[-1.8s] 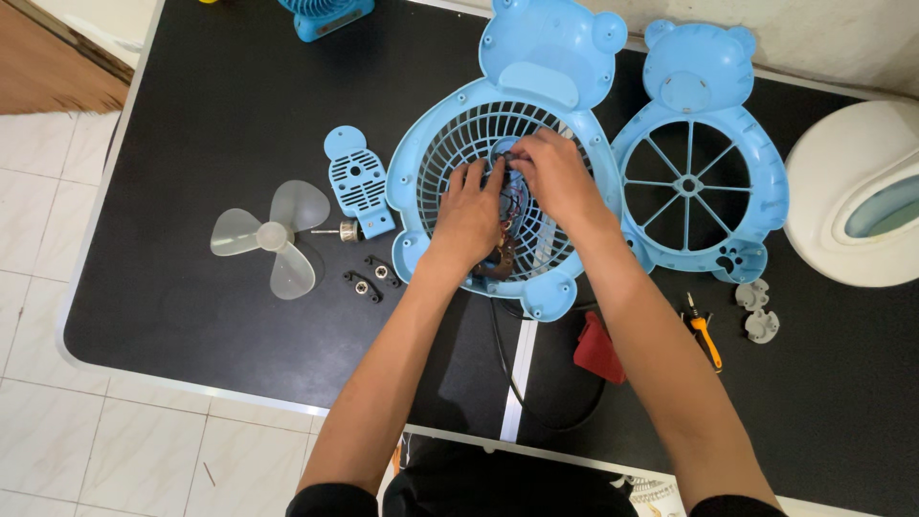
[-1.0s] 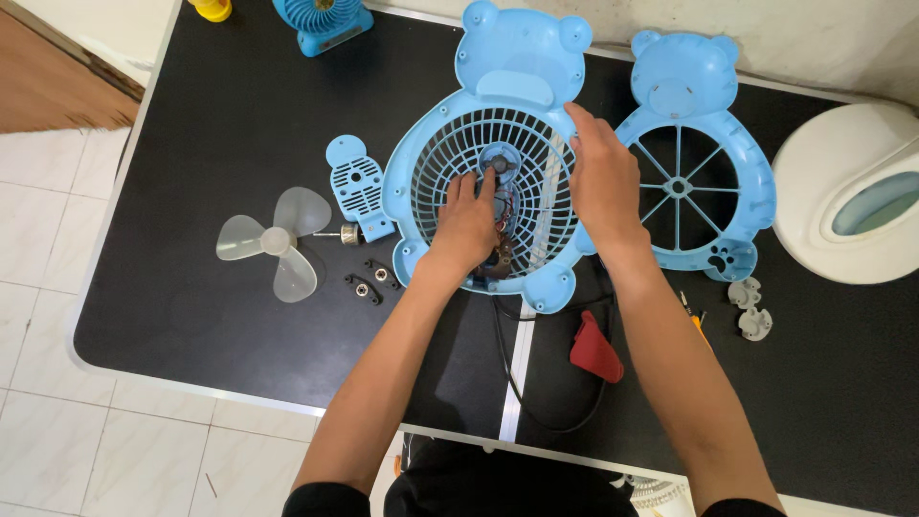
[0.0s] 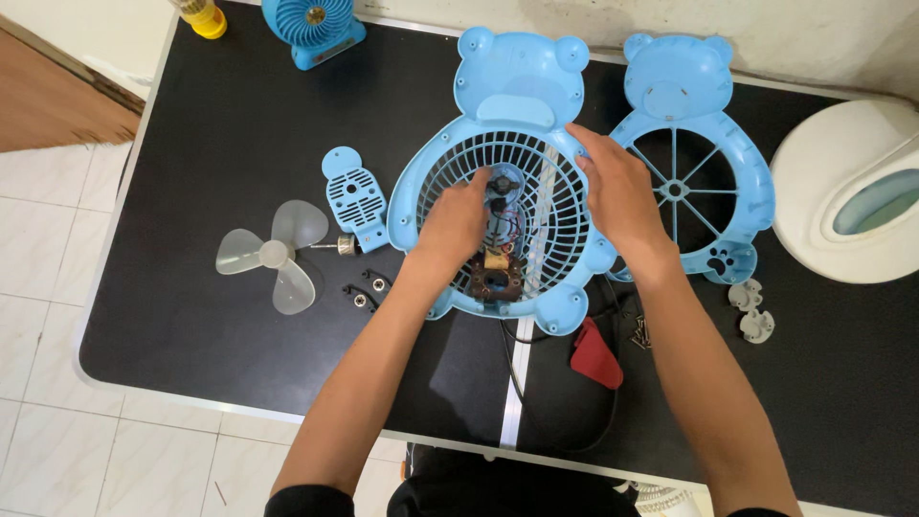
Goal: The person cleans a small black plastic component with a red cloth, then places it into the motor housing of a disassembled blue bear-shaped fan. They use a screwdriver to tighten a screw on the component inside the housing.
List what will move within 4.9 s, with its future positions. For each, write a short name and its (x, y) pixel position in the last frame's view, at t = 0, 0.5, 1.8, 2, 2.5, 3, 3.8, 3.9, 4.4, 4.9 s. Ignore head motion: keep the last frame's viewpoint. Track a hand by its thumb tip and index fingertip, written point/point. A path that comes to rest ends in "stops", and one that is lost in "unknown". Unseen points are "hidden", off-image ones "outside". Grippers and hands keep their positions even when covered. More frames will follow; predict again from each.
left hand: (484, 215)/(485, 174) (504, 193)/(505, 175) (498, 191)/(510, 182) (496, 189)/(510, 183) (494, 199)/(511, 165) (547, 239)/(510, 192) (550, 239)/(503, 187) stops

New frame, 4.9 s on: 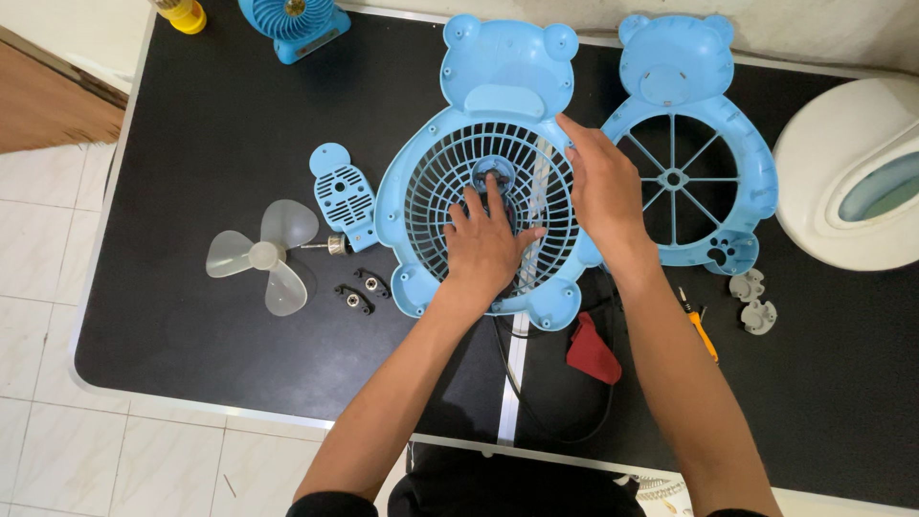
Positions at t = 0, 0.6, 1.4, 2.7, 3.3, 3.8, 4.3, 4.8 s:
right hand: (570, 151)/(562, 117) (549, 161)/(543, 127) (502, 182)/(496, 170) (502, 185)/(491, 169) (506, 181)/(490, 172) (506, 180)/(490, 171) (503, 178)/(491, 171) (510, 167)/(500, 157)

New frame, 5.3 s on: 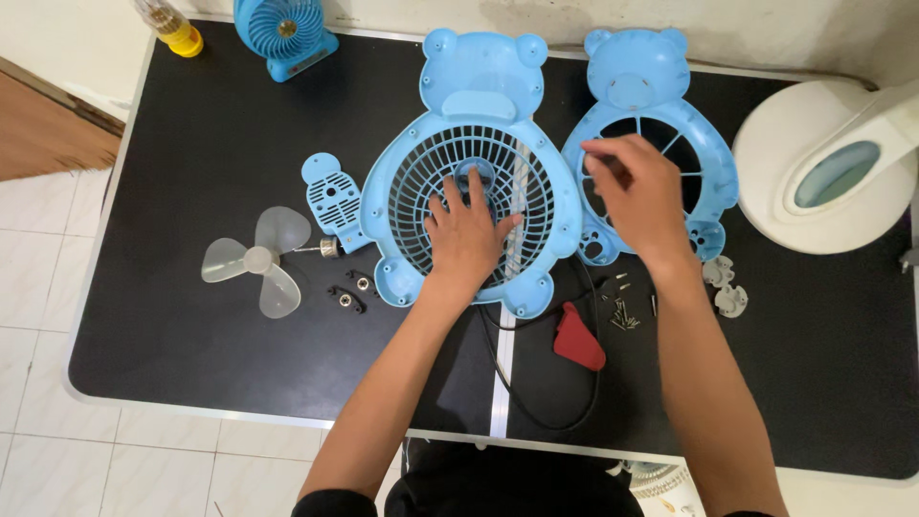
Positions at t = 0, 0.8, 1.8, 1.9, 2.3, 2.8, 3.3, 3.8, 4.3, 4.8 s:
small metal screw: hidden hidden hidden hidden hidden (624, 285) (624, 300) (626, 298) (629, 306) (619, 304)
left hand: (518, 221)/(470, 169) (605, 321)/(619, 303) (595, 311)/(597, 299) (595, 311)/(598, 297) (596, 309)/(598, 297) (600, 308)/(601, 294) (611, 311)/(625, 296) (619, 298)/(627, 296) (622, 304)/(627, 304) (613, 306)/(619, 301)
right hand: (587, 161)/(584, 146) (620, 298)/(619, 285) (613, 298)/(616, 289) (614, 296)/(617, 288) (608, 299)/(617, 290) (630, 289)/(632, 282) (625, 310)/(625, 308) (632, 303)/(633, 292) (675, 308)/(693, 295) (681, 316)/(696, 304)

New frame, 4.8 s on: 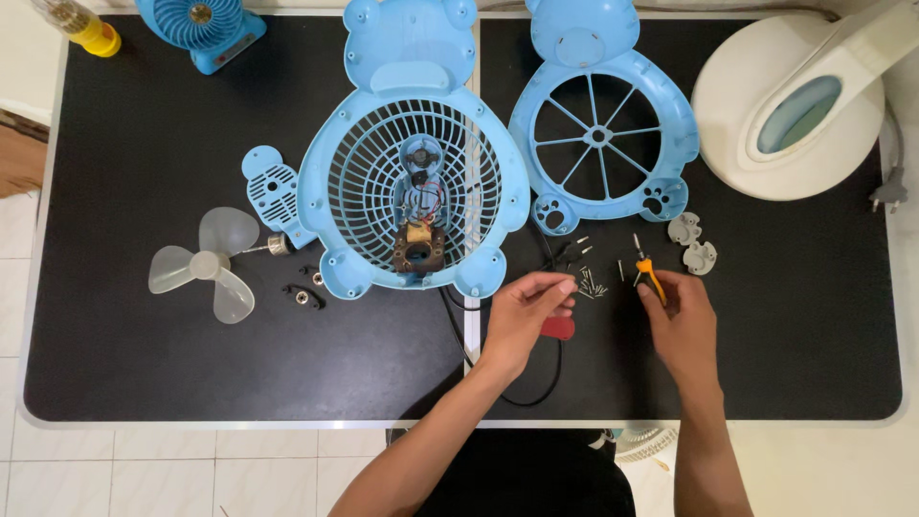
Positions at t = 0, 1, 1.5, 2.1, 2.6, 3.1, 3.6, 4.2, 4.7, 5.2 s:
orange and black screwdriver: (648, 274) (556, 290) (533, 289) (520, 287) (502, 287) (495, 261) (469, 165) (434, 131) (411, 128) (407, 131)
small metal screw: (573, 283) (517, 251) (502, 247) (497, 247) (487, 247) (489, 218) (451, 136) (432, 139) (425, 147) (424, 152)
left hand: (567, 286)/(574, 280) (507, 252)/(522, 245) (491, 251)/(505, 244) (488, 252)/(504, 245) (480, 251)/(496, 242) (412, 210)/(437, 207) (400, 169)/(401, 155) (455, 206)/(438, 165) (455, 203)/(438, 164) (457, 200)/(418, 154)
right hand: (640, 288)/(654, 274) (561, 303)/(571, 279) (550, 302)/(559, 276) (551, 299)/(548, 276) (548, 295)/(533, 276) (549, 273)/(544, 251) (533, 175)/(527, 159) (487, 140)/(486, 136) (465, 138)/(468, 138) (459, 141)/(465, 138)

